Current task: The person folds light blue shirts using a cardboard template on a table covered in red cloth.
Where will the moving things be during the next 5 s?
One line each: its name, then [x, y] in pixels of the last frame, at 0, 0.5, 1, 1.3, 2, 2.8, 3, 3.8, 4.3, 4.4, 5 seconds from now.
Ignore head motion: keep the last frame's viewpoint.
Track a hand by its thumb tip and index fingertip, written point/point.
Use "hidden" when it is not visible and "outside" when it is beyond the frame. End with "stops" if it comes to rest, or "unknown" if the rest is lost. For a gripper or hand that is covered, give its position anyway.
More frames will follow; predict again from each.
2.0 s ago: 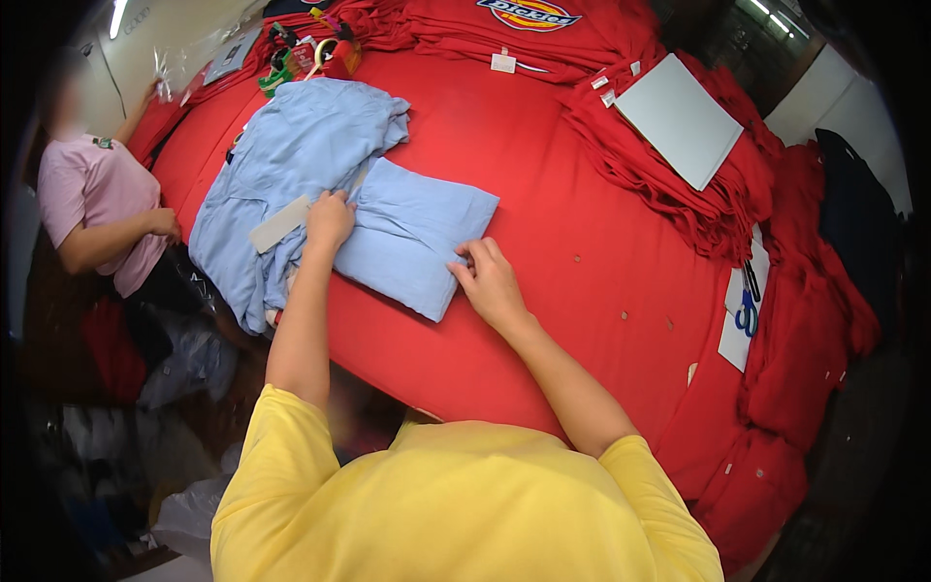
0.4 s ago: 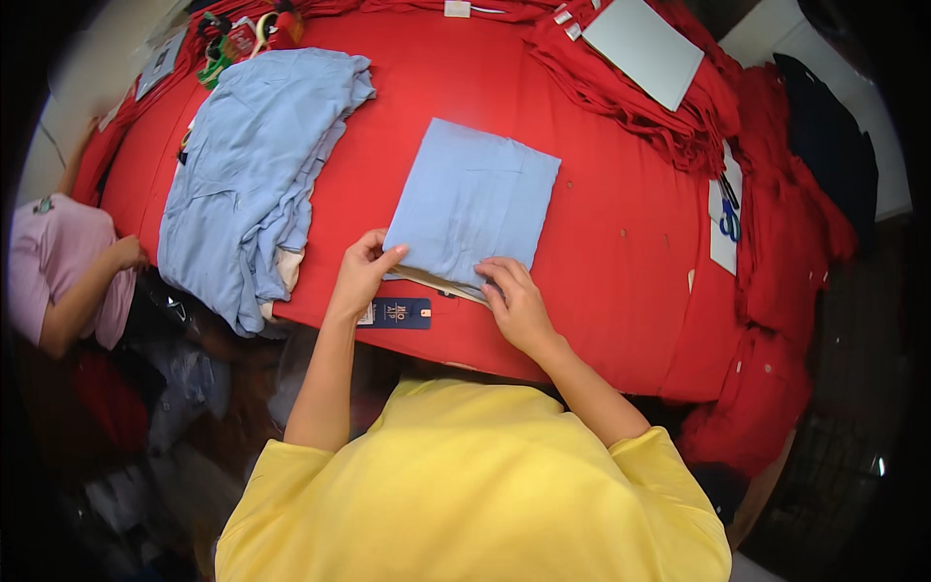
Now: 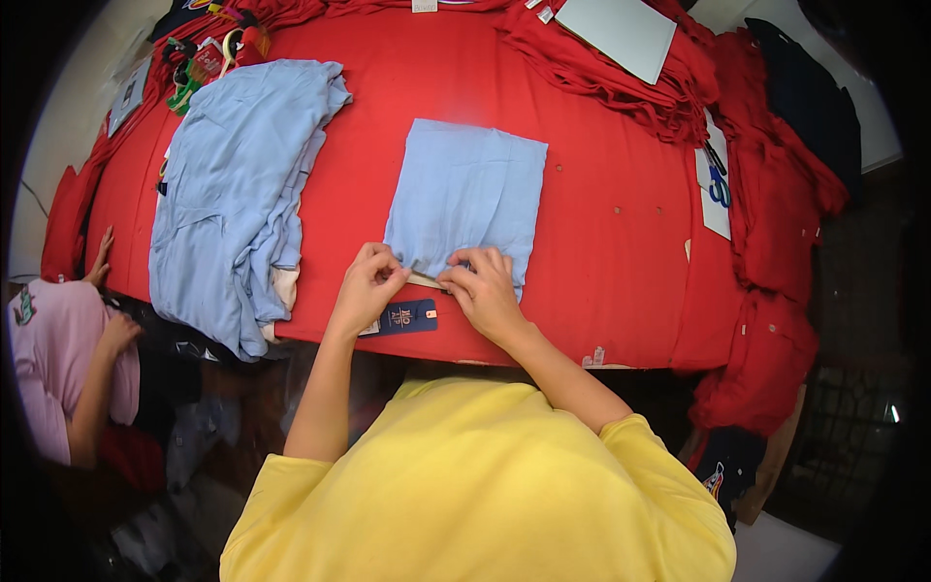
light blue shirt: [468, 204] [466, 203] [461, 214] [454, 210] [443, 222] [433, 236] [435, 238] [437, 241] [323, 259] [233, 255] [117, 225]
left hand: [406, 270]/[394, 268] [407, 258]/[400, 250] [416, 291]/[413, 244] [415, 289]/[402, 248] [403, 275]/[398, 243] [361, 167]/[355, 157] [365, 175]/[354, 161] [373, 176]/[371, 159] [263, 249]/[262, 231] [189, 282]/[185, 261] [93, 200]/[89, 188]
right hand: [449, 284]/[445, 274] [500, 274]/[507, 267] [507, 276]/[519, 281] [506, 281]/[523, 289] [526, 270]/[528, 265] [492, 146]/[488, 122] [497, 154]/[492, 141] [490, 149]/[488, 132] [398, 164]/[389, 154] [309, 173]/[297, 161] [140, 192]/[138, 183]

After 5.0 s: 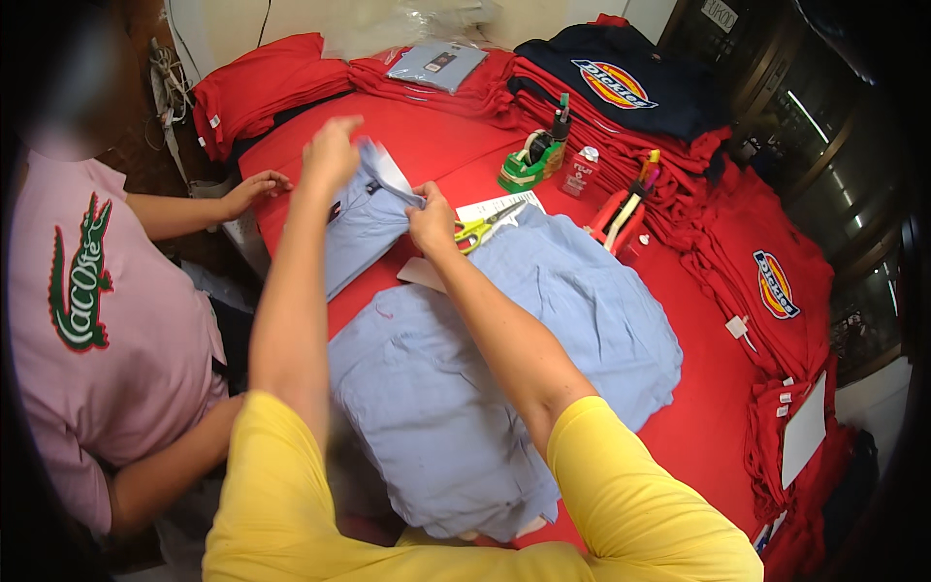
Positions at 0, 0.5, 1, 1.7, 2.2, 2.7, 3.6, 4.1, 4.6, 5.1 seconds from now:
light blue shirt: [361, 221] [352, 227] [352, 262] stops
light blue shirt: [487, 364] [487, 364] [527, 372] hidden [778, 560] hidden [645, 513] [649, 535] [661, 535] [655, 509]
left hand: [350, 141]/[357, 120] [396, 256]/[375, 223] [430, 338]/[419, 310] unknown
right hand: [407, 210]/[413, 196] [502, 203]/[501, 191] [688, 316]/[683, 320] unknown

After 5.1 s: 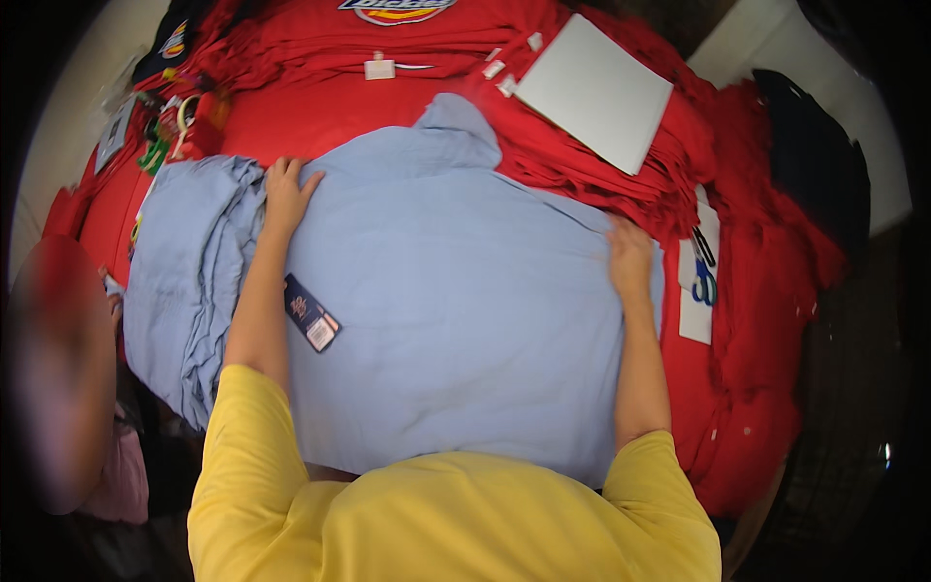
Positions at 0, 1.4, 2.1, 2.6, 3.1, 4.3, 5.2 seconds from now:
light blue shirt: [458, 306] [420, 297] [430, 299] [423, 308] [423, 308] [422, 337] [419, 307]
left hand: [317, 175]/[306, 159] [284, 209]/[270, 196] [341, 221]/[338, 195] [332, 345]/[305, 314] [287, 376]/[264, 357] [246, 417]/[247, 418] [296, 319]/[308, 297]
right hand: [610, 234]/[612, 217] [598, 245]/[610, 230] [601, 227]/[608, 211] [603, 307]/[620, 283] [608, 356]/[626, 334] [629, 463]/[635, 452] [588, 368]/[610, 344]

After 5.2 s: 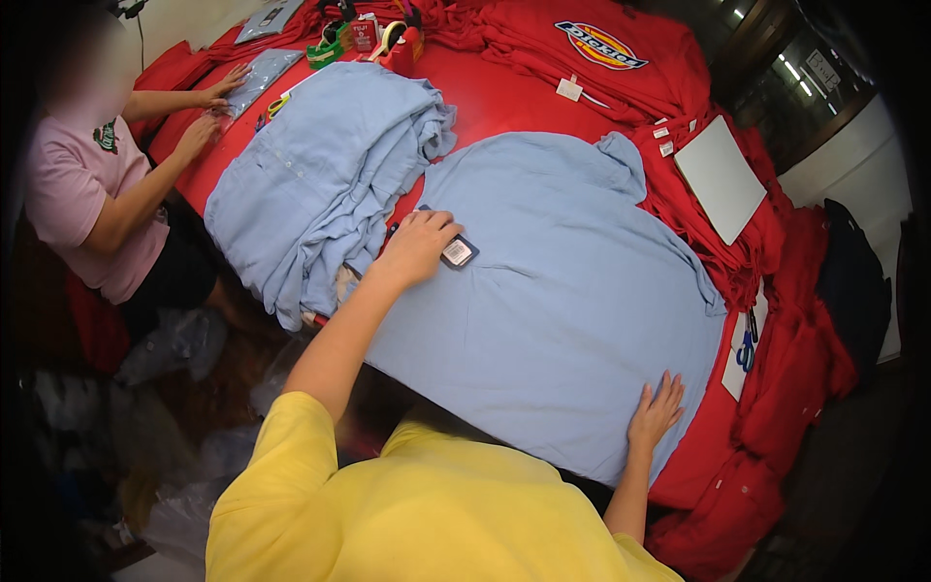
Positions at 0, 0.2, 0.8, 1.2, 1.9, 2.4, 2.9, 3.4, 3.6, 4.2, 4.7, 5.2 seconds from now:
cardboard template sheet: [720, 179] [720, 179] [720, 179] [730, 182] [719, 170] [626, 91] [453, 282] [457, 278] [455, 276] [449, 274] [446, 276] [452, 267]
left hand: [435, 250]/[456, 236] [429, 214]/[433, 203] [367, 264]/[377, 247] [368, 262]/[377, 243] [446, 214]/[458, 195] [364, 289]/[375, 252] [349, 274]/[360, 247] [348, 285]/[363, 241] [335, 277]/[364, 236] [330, 253]/[328, 236] [335, 265]/[346, 247] [453, 280]/[449, 239]
right hand: [647, 388]/[668, 374] [649, 389]/[669, 375] [692, 246]/[711, 235] [683, 157]/[712, 165] [721, 181]/[724, 180] [693, 152]/[696, 138] [527, 246]/[528, 245] [531, 239]/[530, 242] [527, 236]/[527, 238] [523, 234]/[524, 236] stops

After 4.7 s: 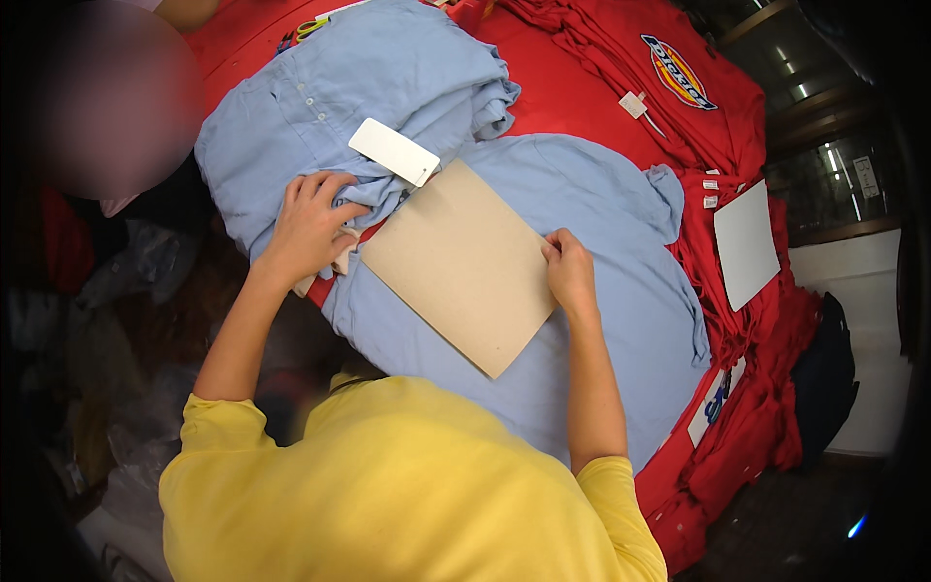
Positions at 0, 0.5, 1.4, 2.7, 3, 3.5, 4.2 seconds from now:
light blue shirt: [550, 313] [550, 313] [556, 320] [540, 359] [541, 371] [537, 363] [531, 347]
cardboard template sheet: [461, 268] [477, 265] [487, 265] [444, 201] [441, 200] [433, 206] [430, 201]
left hand: [343, 232]/[361, 215] [474, 279]/[481, 235] [470, 279]/[471, 226] [439, 265]/[435, 261] [428, 258]/[426, 254] [401, 260]/[416, 253] [415, 272]/[428, 265]
right hand: [550, 245]/[551, 243] [549, 244]/[550, 245] [627, 216]/[631, 198] [691, 392]/[694, 388] [642, 450]/[648, 443] [659, 376]/[678, 365] [496, 389]/[519, 361]

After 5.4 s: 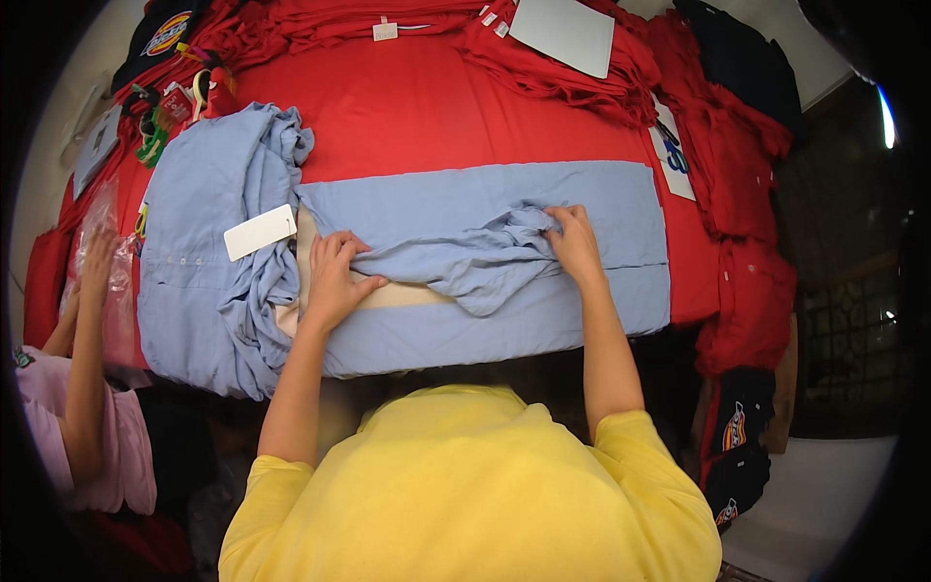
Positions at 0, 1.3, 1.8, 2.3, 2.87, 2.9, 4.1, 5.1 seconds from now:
light blue shirt: [480, 265] [448, 242] [483, 235] [502, 228] [485, 222] [486, 224] [498, 215] [494, 222]
left hand: [379, 283]/[362, 249] [334, 227]/[341, 237] [341, 241]/[334, 228] [323, 238]/[310, 232] [329, 227]/[313, 233] [331, 226]/[315, 232] [323, 227]/[318, 215] [427, 182]/[414, 184]
right hand: [555, 222]/[563, 194] [524, 171]/[471, 167] [614, 329]/[621, 319] [648, 181]/[653, 179] [630, 200]/[642, 185] [628, 192]/[639, 177] [563, 244]/[539, 235] [444, 253]/[444, 246]

